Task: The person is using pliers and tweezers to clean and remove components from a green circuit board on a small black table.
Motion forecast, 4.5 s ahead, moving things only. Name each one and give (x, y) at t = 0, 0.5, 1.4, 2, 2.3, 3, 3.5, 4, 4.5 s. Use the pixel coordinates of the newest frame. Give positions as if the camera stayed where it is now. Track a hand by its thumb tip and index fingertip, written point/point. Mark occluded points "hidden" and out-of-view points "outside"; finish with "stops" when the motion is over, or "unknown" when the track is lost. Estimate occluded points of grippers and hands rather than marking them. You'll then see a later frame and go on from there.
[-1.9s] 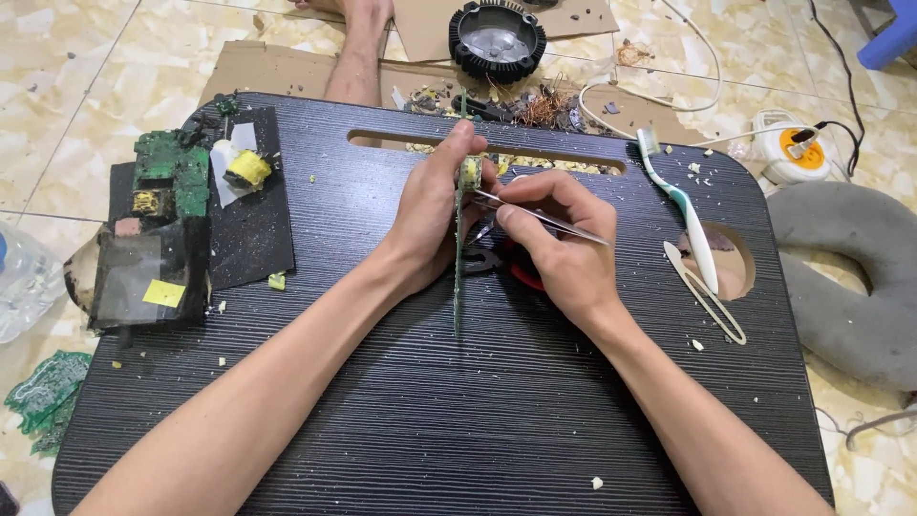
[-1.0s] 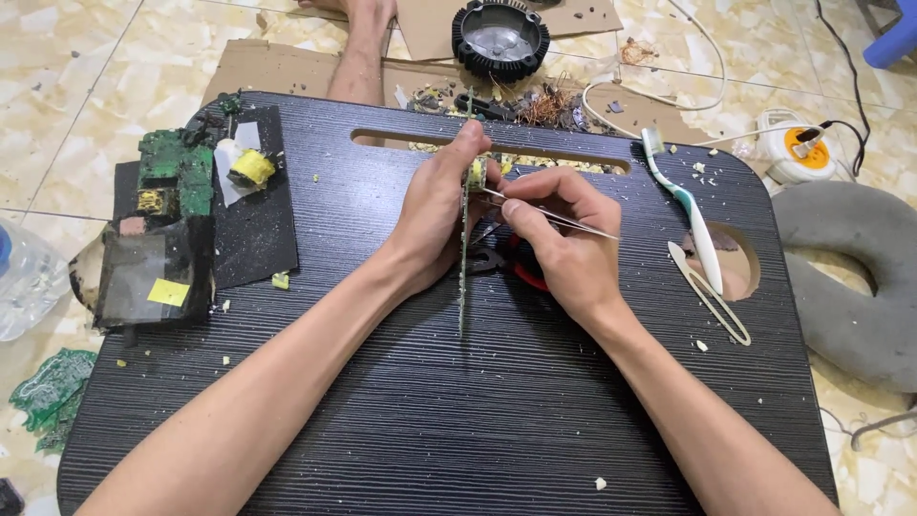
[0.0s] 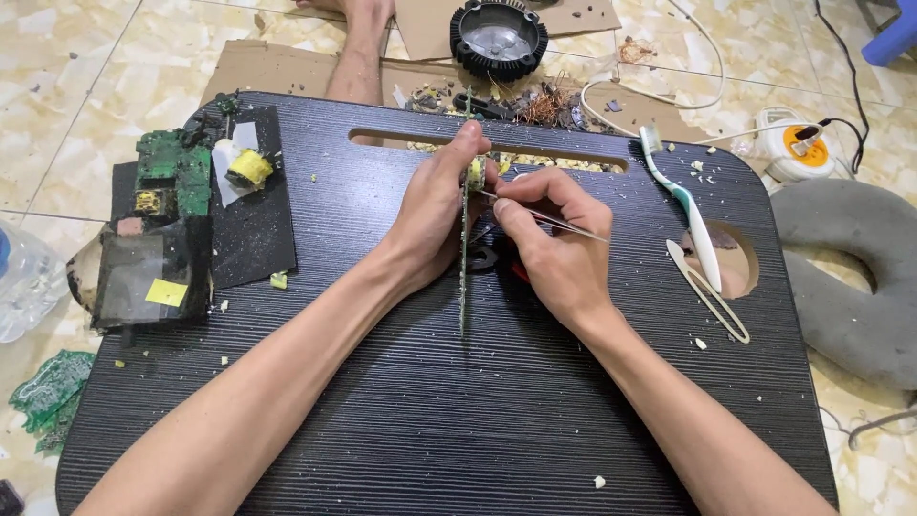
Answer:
metal tweezers: (545, 216) (543, 215) (543, 205) (538, 216) (542, 214) (546, 203) (552, 207) (556, 201) (555, 197)
left hand: (469, 123)/(490, 147) (465, 124)/(494, 147) (451, 117)/(488, 151) (454, 113)/(493, 151) (457, 116)/(493, 152) (455, 119)/(494, 156) (437, 116)/(495, 154) (428, 114)/(489, 146) (441, 118)/(495, 146)
right hand: (498, 206)/(497, 197) (495, 206)/(496, 196) (488, 192)/(499, 187) (482, 209)/(498, 200) (485, 209)/(499, 200) (491, 198)/(512, 203) (498, 203)/(519, 210) (491, 188)/(509, 181) (496, 180)/(515, 179)

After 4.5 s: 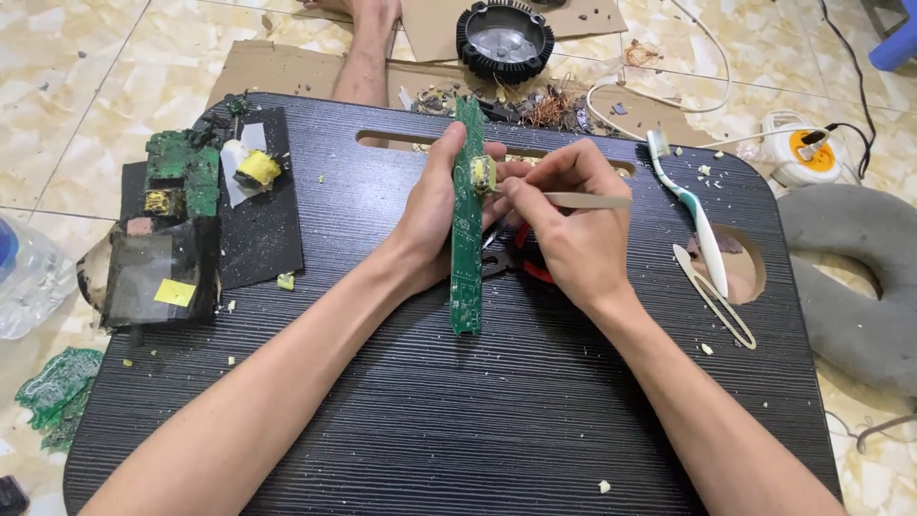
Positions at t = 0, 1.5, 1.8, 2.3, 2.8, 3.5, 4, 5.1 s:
metal tweezers: (563, 199) (583, 177) (574, 183) (567, 196) (576, 183) (588, 177) (573, 207) (570, 205)
left hand: (450, 120)/(502, 148) (449, 131)/(500, 127) (450, 134)/(501, 128) (447, 135)/(502, 131) (461, 134)/(508, 137) (475, 141)/(510, 154) (493, 121)/(508, 142) (477, 127)/(502, 146)
right hand: (504, 182)/(523, 181) (524, 175)/(540, 164) (512, 186)/(532, 169) (504, 197)/(531, 180) (516, 175)/(536, 184) (548, 155)/(563, 169) (507, 182)/(533, 186) (503, 186)/(533, 191)

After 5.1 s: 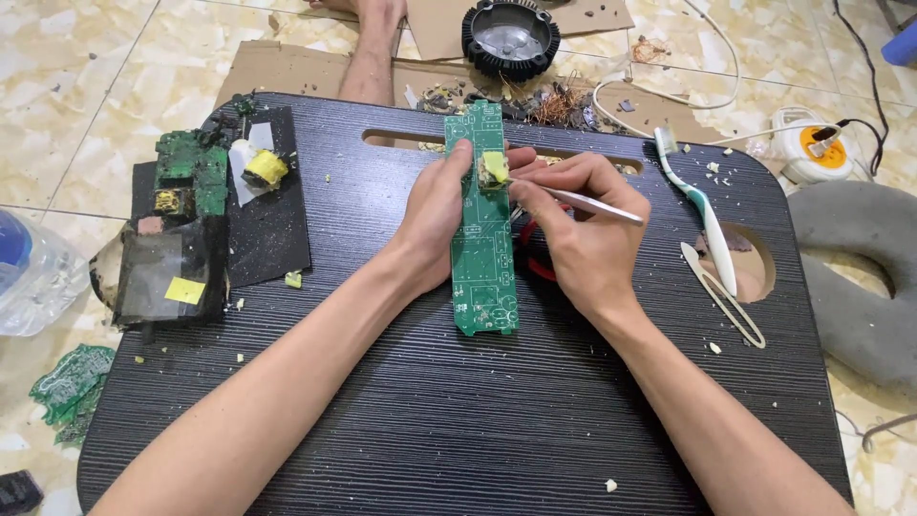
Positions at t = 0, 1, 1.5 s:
metal tweezers: (573, 201) (619, 168) (597, 176)
left hand: (480, 124)/(505, 143) (497, 150)/(532, 161) (477, 147)/(519, 153)
right hand: (506, 183)/(536, 187) (580, 144)/(601, 154) (540, 171)/(562, 163)

